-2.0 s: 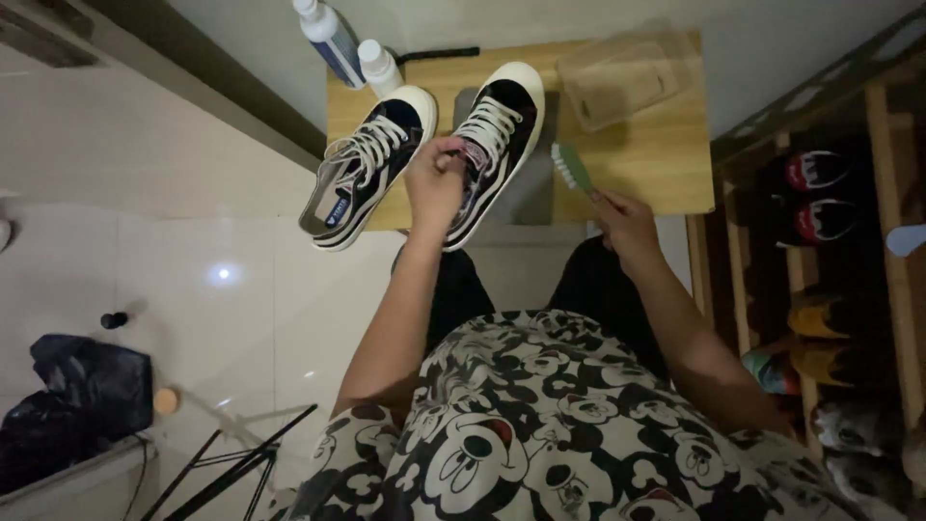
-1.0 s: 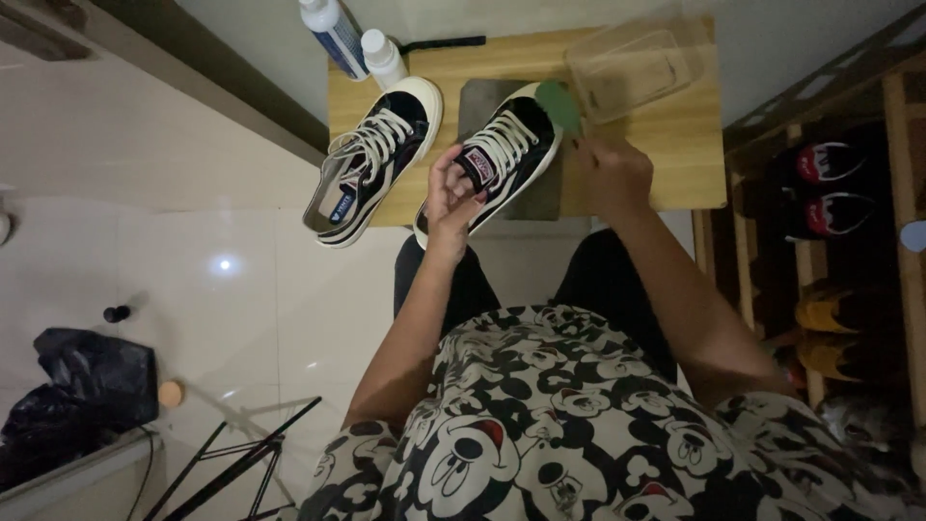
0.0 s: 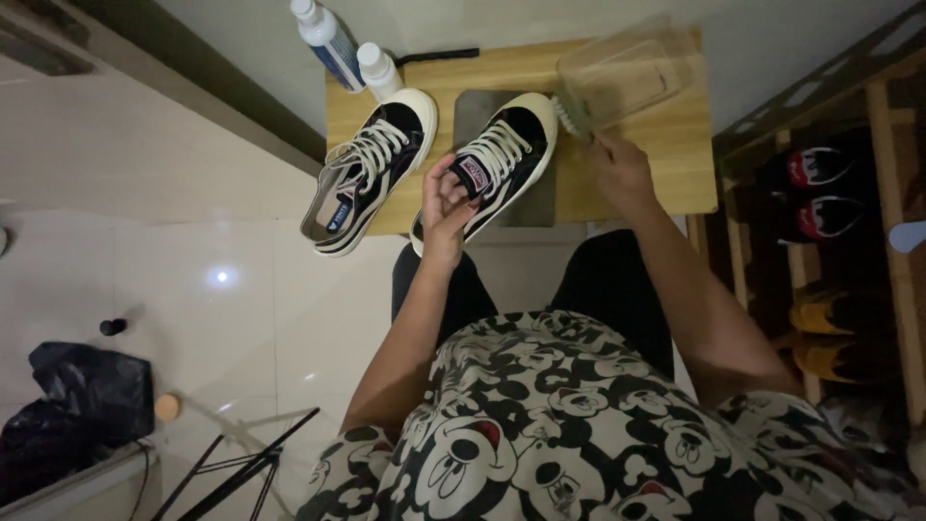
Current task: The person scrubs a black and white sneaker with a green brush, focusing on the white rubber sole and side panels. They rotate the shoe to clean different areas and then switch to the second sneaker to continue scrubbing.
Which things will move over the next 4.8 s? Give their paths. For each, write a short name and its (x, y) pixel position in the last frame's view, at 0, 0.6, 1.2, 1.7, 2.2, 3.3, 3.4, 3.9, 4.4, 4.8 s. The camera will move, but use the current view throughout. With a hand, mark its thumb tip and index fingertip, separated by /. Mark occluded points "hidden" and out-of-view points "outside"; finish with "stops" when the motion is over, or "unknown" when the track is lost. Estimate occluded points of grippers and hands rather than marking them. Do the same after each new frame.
black and white sneaker: (492, 165) (492, 165) (495, 163) (497, 160) (492, 165) (491, 164) (492, 165) (492, 161) (458, 147) (466, 157)
green scrub brush: (577, 122) (567, 131) (562, 133) (551, 143) (568, 135) (574, 124) (573, 115) (569, 130) (575, 129) (519, 146)
left hand: (476, 208)/(448, 161) (474, 205)/(448, 161) (474, 206)/(450, 163) (479, 205)/(451, 159) (474, 203)/(451, 164) (479, 201)/(452, 168) (478, 202)/(452, 170) (470, 180)/(455, 153) (511, 212)/(497, 175) (538, 246)/(531, 196)
right hand: (596, 147)/(593, 130) (591, 163)/(578, 150) (577, 164)/(594, 187) (568, 175)/(576, 189) (586, 167)/(581, 144) (589, 157)/(582, 141) (589, 147)/(586, 133) (585, 159)/(580, 146) (598, 166)/(597, 143) (548, 178)/(545, 152)

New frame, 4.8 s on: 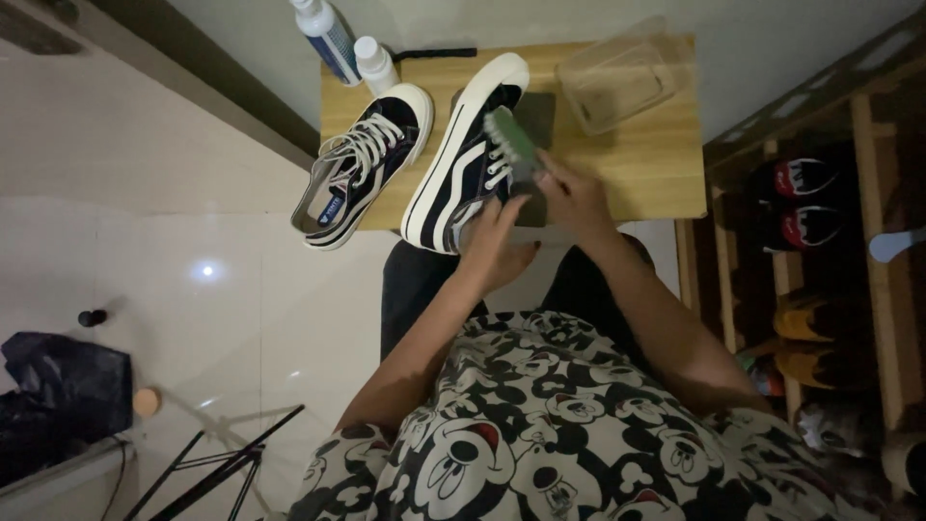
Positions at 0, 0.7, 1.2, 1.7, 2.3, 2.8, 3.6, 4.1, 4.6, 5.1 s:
black and white sneaker: (463, 153) (466, 159) (471, 161) (474, 159) (472, 160) (472, 156) (489, 169) (486, 169) stops
green scrub brush: (517, 145) (491, 164) (624, 83) (622, 91) (636, 88) (569, 96) (570, 109) (541, 129) (538, 133) (536, 138)
left hand: (532, 245)/(527, 195) (463, 259)/(403, 207) (463, 255)/(402, 208) (465, 257)/(402, 212) (463, 258)/(401, 212) (460, 257)/(406, 211) (460, 254)/(420, 205) stops
right hand: (544, 178)/(542, 152) (522, 195)/(512, 169) (643, 96)/(643, 105) (639, 109)/(636, 127) (642, 110)/(643, 127) (594, 130)/(584, 110) (595, 147)/(591, 120) (571, 178)/(571, 149) (567, 176)/(558, 155) (556, 190)/(558, 196)

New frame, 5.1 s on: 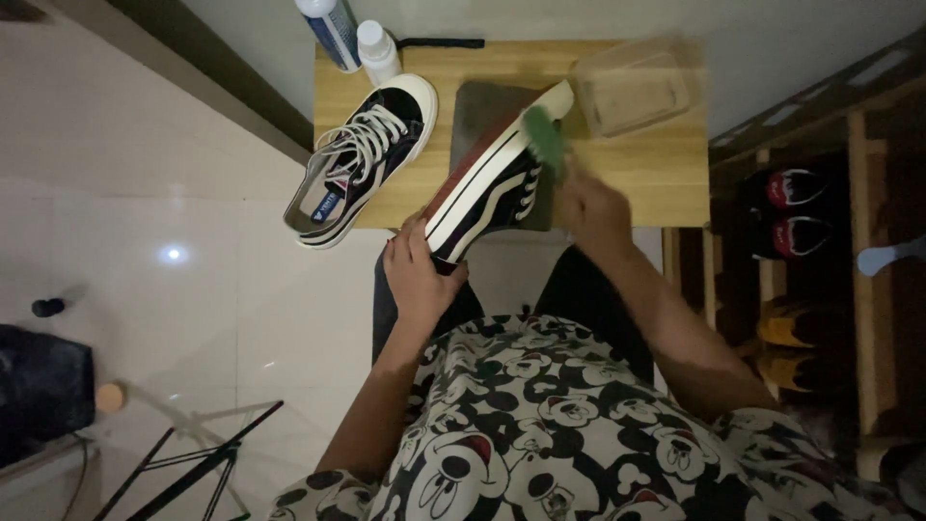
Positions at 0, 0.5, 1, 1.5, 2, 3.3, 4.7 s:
black and white sneaker: (493, 178) (493, 177) (482, 177) (494, 165) (481, 179) (477, 170) (475, 173)
green scrub brush: (547, 142) (578, 127) (586, 121) (589, 119) (580, 127) (579, 124) (503, 162)
left hand: (466, 259)/(422, 212) (457, 264)/(423, 217) (447, 266)/(409, 210) (462, 227)/(441, 181) (435, 241)/(413, 193) (444, 240)/(414, 194) (448, 242)/(414, 199)
right hand: (565, 196)/(567, 202) (595, 173)/(594, 144) (600, 162)/(600, 137) (602, 161)/(600, 141) (600, 161)/(596, 142) (595, 167)/(594, 143) (528, 200)/(523, 180)

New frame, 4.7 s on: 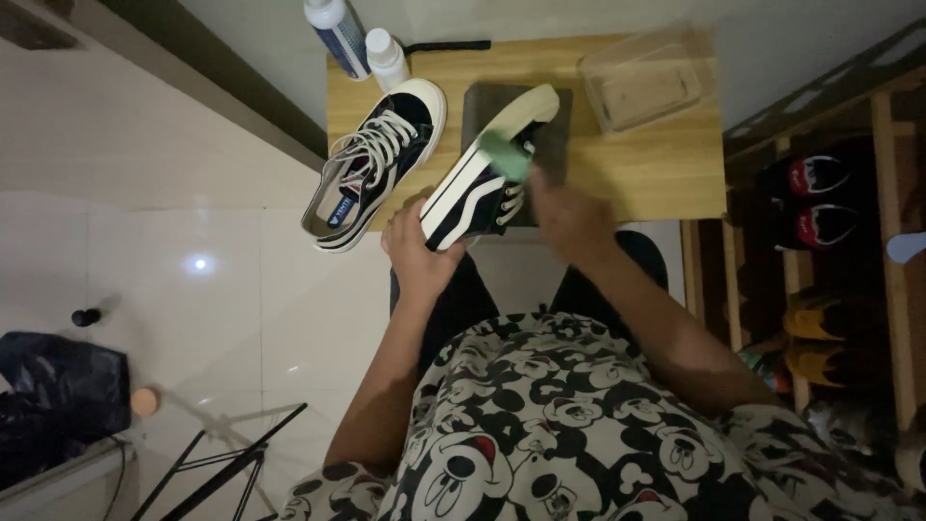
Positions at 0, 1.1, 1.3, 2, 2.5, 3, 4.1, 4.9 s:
green scrub brush: (511, 159) (541, 154) (564, 134) (506, 175) (535, 139) (486, 184) (495, 186) (529, 143)
left hand: (459, 241)/(424, 199) (457, 244)/(424, 202) (456, 241)/(425, 200) (467, 239)/(429, 198) (468, 242)/(431, 200) (472, 243)/(434, 202) (477, 242)/(440, 203) (471, 249)/(437, 210)
right hand: (537, 196)/(531, 176) (564, 195)/(565, 209) (580, 176)/(587, 200) (535, 211)/(534, 205) (553, 175)/(564, 191) (519, 218)/(505, 195) (527, 219)/(526, 216) (550, 182)/(548, 157)

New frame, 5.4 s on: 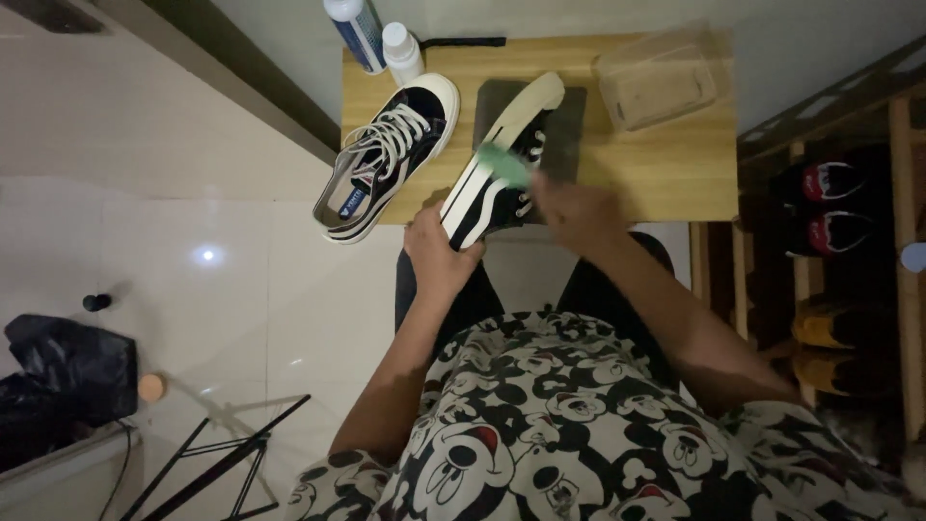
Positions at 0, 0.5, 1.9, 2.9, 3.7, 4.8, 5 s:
black and white sneaker: (498, 164) (503, 165) (497, 160) (508, 173) (529, 156) (525, 150) (523, 149)
green scrub brush: (509, 166) (576, 101) (510, 166) (514, 190) (566, 137) (501, 201) (544, 161)
left hand: (480, 241)/(446, 202) (482, 235)/(448, 198) (483, 232)/(448, 194) (487, 248)/(448, 213) (499, 241)/(471, 194) (495, 240)/(465, 192) (492, 237)/(466, 188)
right hand: (537, 198)/(541, 203) (594, 124)/(586, 160) (541, 203)/(541, 203) (544, 222)/(539, 211) (590, 177)/(583, 158) (536, 239)/(524, 220) (564, 198)/(568, 194)

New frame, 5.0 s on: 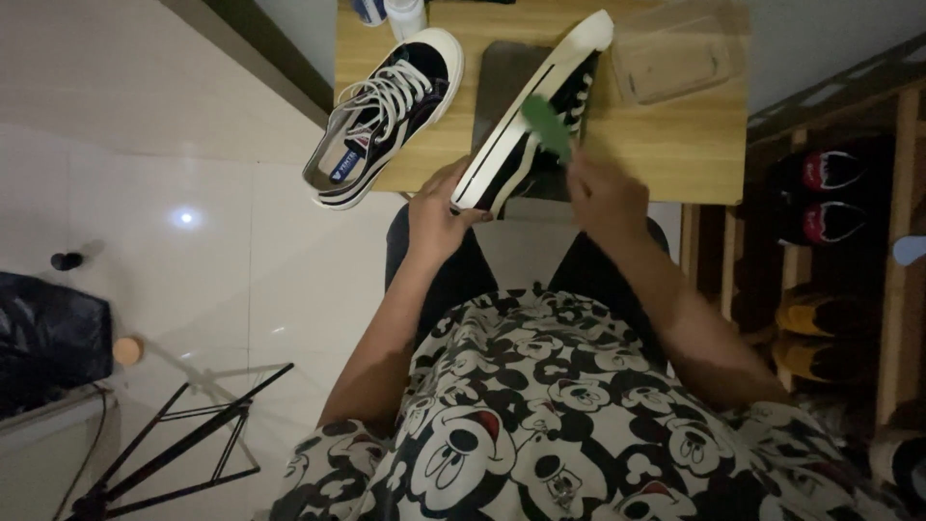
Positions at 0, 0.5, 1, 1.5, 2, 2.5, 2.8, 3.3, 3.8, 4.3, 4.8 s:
green scrub brush: (551, 130) (513, 157) (514, 158) (553, 115) (490, 188) (523, 156) (495, 183) (537, 130) (486, 190) (514, 158) (546, 117)
right hand: (570, 171)/(575, 167) (543, 198)/(532, 168) (550, 200)/(540, 174) (570, 157)/(574, 159) (526, 219)/(514, 211) (532, 201)/(534, 192) (538, 213)/(518, 191) (557, 171)/(557, 143) (516, 224)/(516, 214) (542, 191)/(532, 163) (565, 160)/(566, 132)

